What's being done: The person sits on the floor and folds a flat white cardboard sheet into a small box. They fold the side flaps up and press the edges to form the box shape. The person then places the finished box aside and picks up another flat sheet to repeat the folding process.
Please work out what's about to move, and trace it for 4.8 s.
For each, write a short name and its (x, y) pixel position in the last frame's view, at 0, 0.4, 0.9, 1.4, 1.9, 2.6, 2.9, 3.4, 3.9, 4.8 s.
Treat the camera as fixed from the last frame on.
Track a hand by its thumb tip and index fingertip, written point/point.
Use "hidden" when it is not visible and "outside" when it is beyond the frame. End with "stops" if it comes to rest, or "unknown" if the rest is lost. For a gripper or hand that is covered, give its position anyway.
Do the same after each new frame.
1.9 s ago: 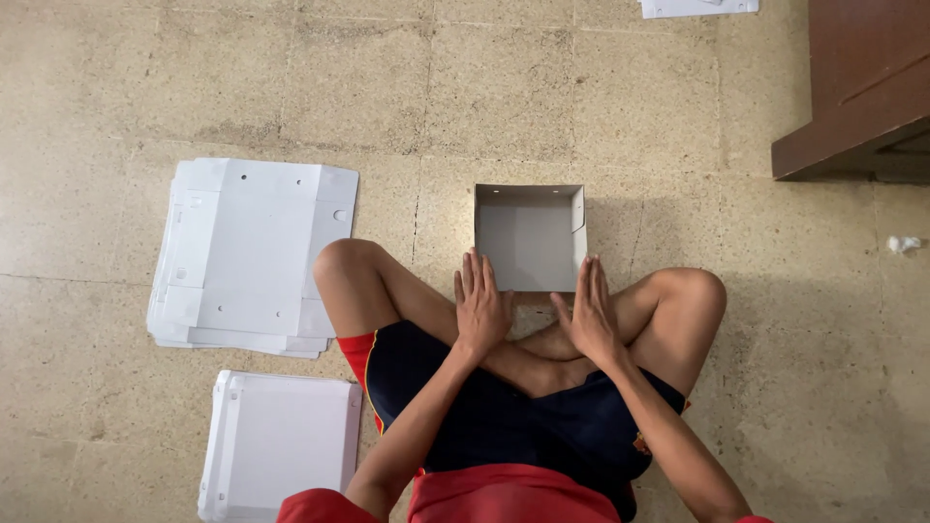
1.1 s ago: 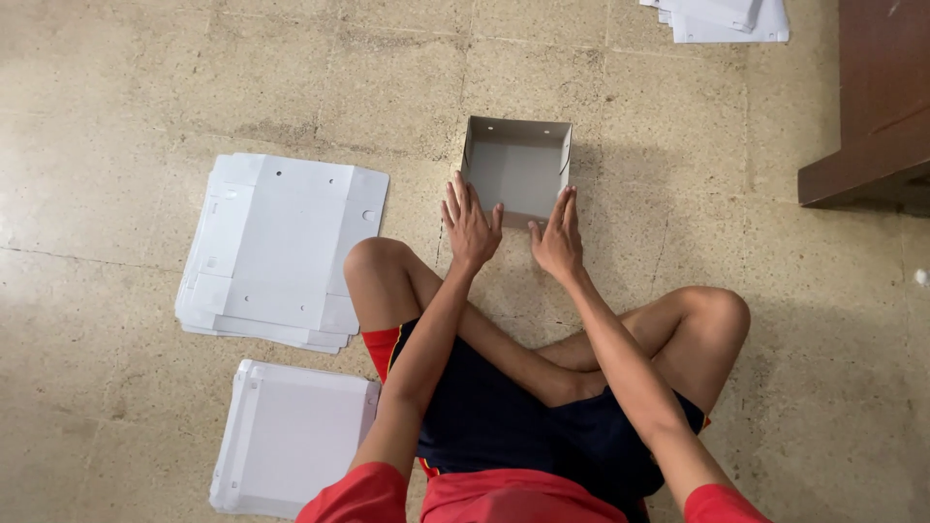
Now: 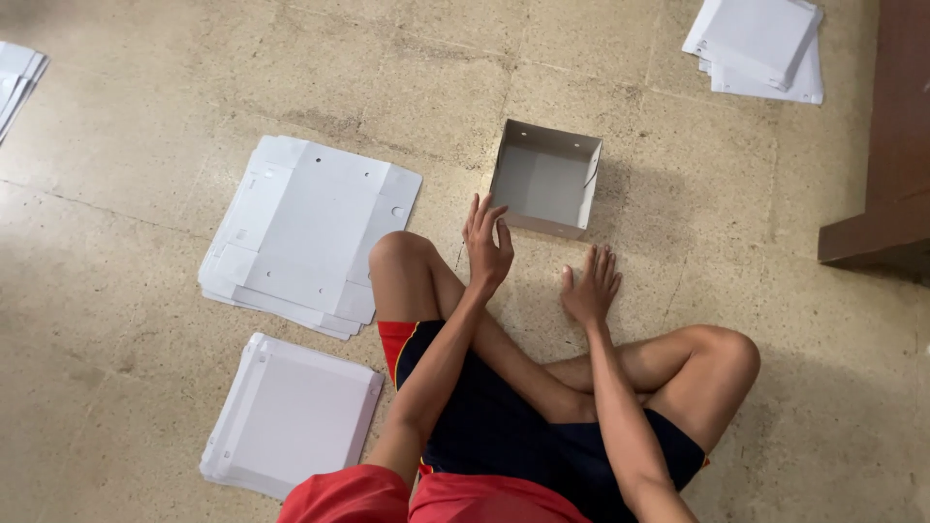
small white and gray cardboard sheet: (292, 415) (292, 415) (292, 415) (292, 415) (292, 415) (304, 397) (297, 402) (294, 404) (293, 406) (291, 378)
left hand: (500, 224)/(508, 210) (346, 291)/(351, 273) (184, 485)/(174, 473) outside (226, 511)/(185, 504) (248, 499)/(204, 496) (242, 504)/(200, 503) stops
right hand: (565, 270)/(594, 248) (561, 276)/(589, 252) (425, 285)/(439, 258) (242, 405)/(248, 368) (253, 437)/(257, 385) (288, 398)/(299, 366) (279, 405)/(287, 379) (273, 390)/(286, 388) (269, 392)/(289, 392) (281, 363)/(304, 371)

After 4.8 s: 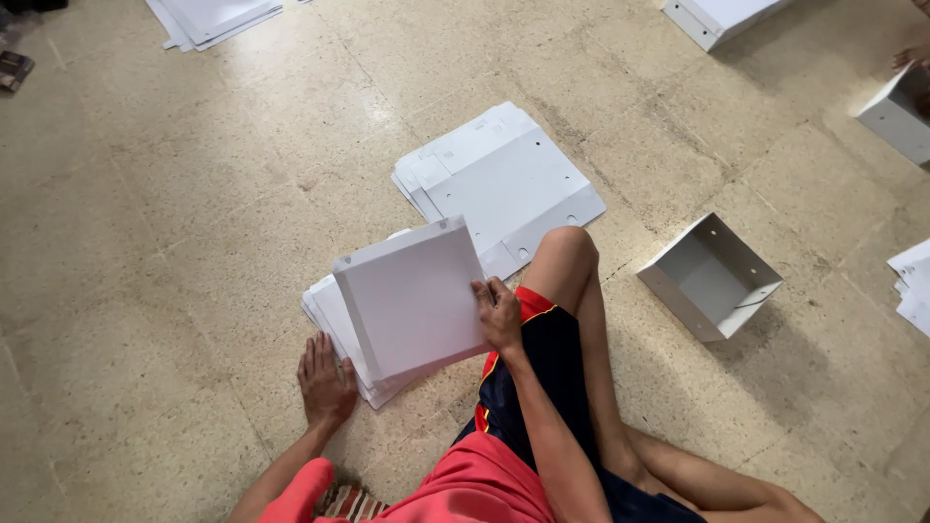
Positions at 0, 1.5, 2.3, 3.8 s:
open cardboard box with gray interior: (709, 278) (709, 278) (754, 243) (778, 234)
small white and gray cardboard sheet: (414, 298) (710, 358) (695, 349) (687, 358)
left hand: (348, 360)/(328, 334) (714, 280)/(723, 258) (720, 249)/(717, 247) (677, 301)/(683, 292)
right hand: (476, 281)/(481, 299) (682, 394)/(688, 401) (676, 382)/(670, 382) (742, 361)/(775, 371)

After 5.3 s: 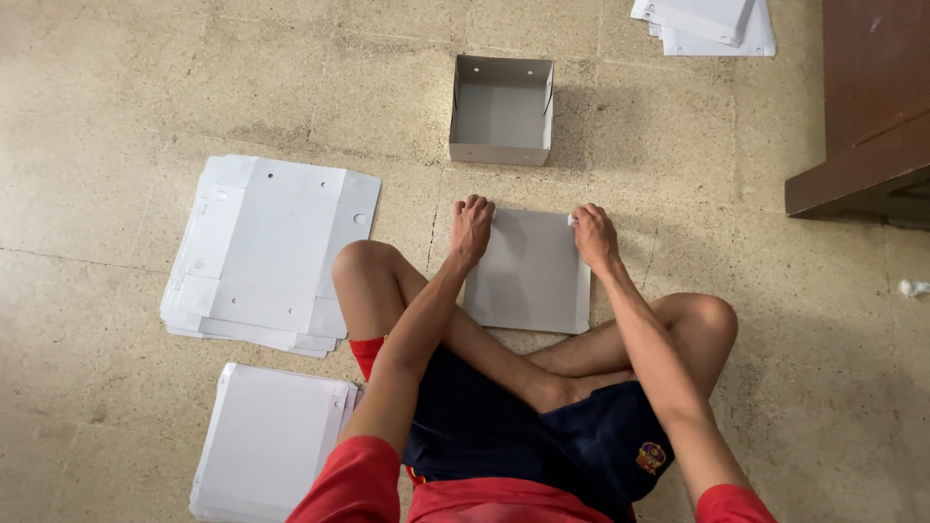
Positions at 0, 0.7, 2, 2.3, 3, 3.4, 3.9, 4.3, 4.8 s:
left hand: (485, 214)/(490, 214) (498, 235)/(496, 235) (504, 244)/(505, 223) (505, 244)/(504, 225) (500, 246)/(502, 226) (506, 251)/(509, 226) (502, 246)/(506, 226) (509, 248)/(509, 226) (503, 242)/(506, 224)
right hand: (573, 225)/(574, 219) (570, 242)/(571, 239) (510, 259)/(509, 220) (507, 265)/(506, 223) (545, 248)/(561, 224) (502, 258)/(512, 223) (540, 244)/(555, 226) (511, 248)/(520, 223) (535, 249)/(555, 225)

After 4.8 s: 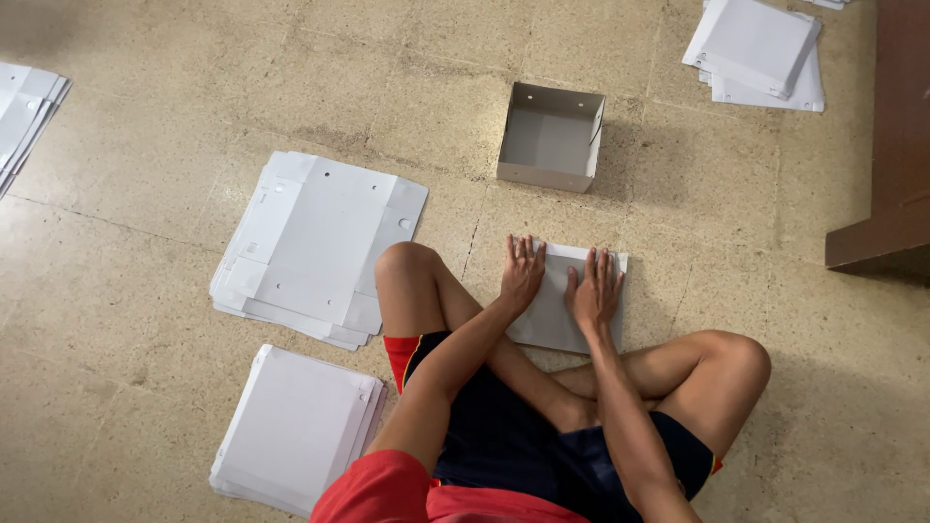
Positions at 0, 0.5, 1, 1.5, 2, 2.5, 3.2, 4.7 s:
small white and gray cardboard sheet: (565, 298) (565, 299) (564, 298) (563, 296) (562, 293) (570, 272) (566, 287) (562, 292)
left hand: (539, 261)/(544, 244) (545, 269)/(546, 245) (536, 262)/(548, 245) (535, 264)/(549, 244) (535, 265)/(540, 243) (517, 257)/(518, 245) (536, 241)/(531, 231) (528, 233)/(527, 232)
right hand: (570, 271)/(592, 250) (547, 271)/(561, 247) (561, 267)/(584, 247) (568, 269)/(595, 249) (563, 263)/(585, 242) (543, 250)/(556, 220) (547, 268)/(560, 251) (613, 250)/(615, 245)

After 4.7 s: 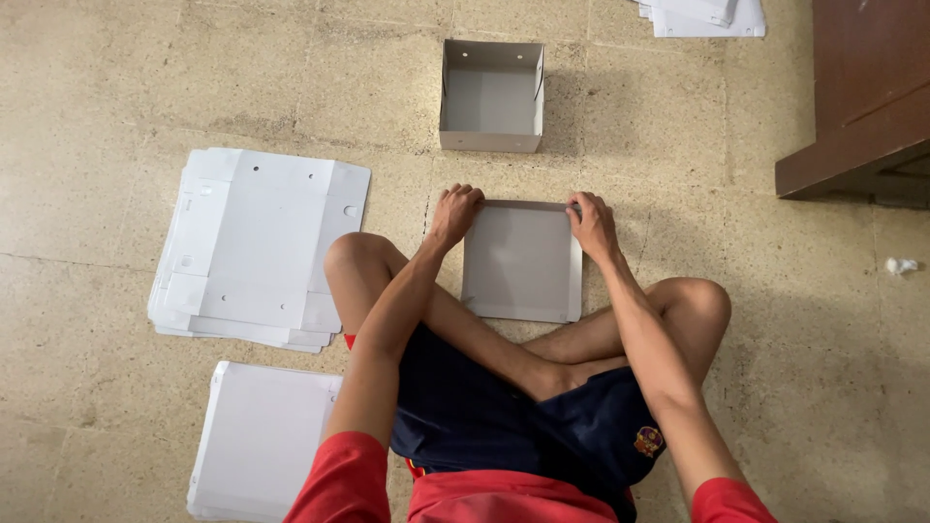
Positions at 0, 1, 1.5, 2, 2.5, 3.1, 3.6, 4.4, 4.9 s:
left hand: (481, 204)/(480, 203) (486, 210)/(484, 211) (484, 226)/(483, 210) (483, 226)/(489, 206) (493, 228)/(498, 207) (500, 235)/(501, 205) (500, 233)/(508, 204) stops
right hand: (568, 210)/(569, 204) (570, 218)/(570, 218) (545, 238)/(563, 214) (518, 235)/(540, 213) (504, 235)/(516, 208) (510, 236)/(508, 206) (521, 234)/(542, 207) stops

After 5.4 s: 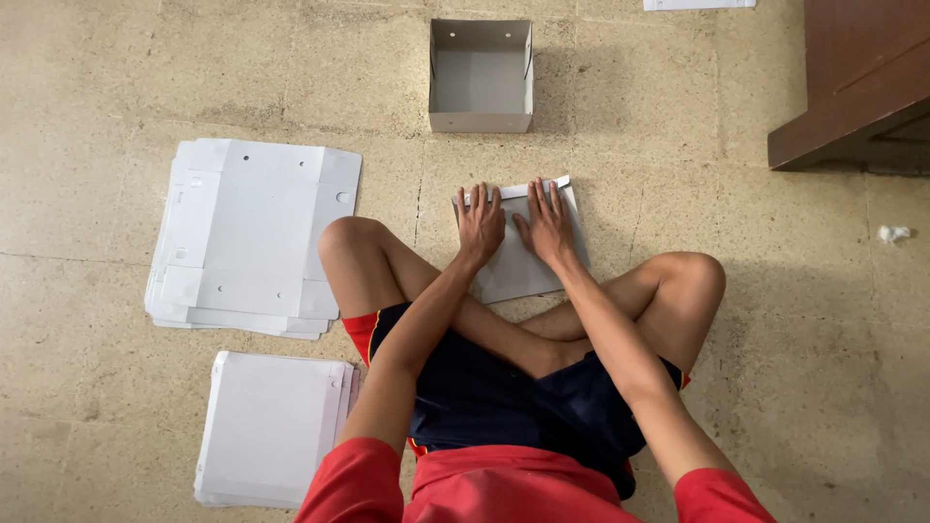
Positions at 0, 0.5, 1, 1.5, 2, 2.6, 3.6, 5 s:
small white and gray cardboard sheet: (520, 240) (529, 215) (526, 221) (524, 233) (522, 238) (520, 244) (523, 244) (526, 252)
left hand: (500, 213)/(496, 189) (476, 218)/(471, 203) (476, 207)/(467, 182) (477, 210)/(475, 180) (478, 205)/(476, 189) (478, 204)/(478, 194) (477, 191)/(481, 186) (503, 225)/(503, 199)
right hand: (512, 218)/(530, 184) (504, 206)/(525, 170) (504, 212)/(521, 185) (503, 221)/(519, 195) (512, 221)/(524, 198) (570, 204)/(577, 191) (558, 199)/(559, 191) (508, 225)/(512, 199)

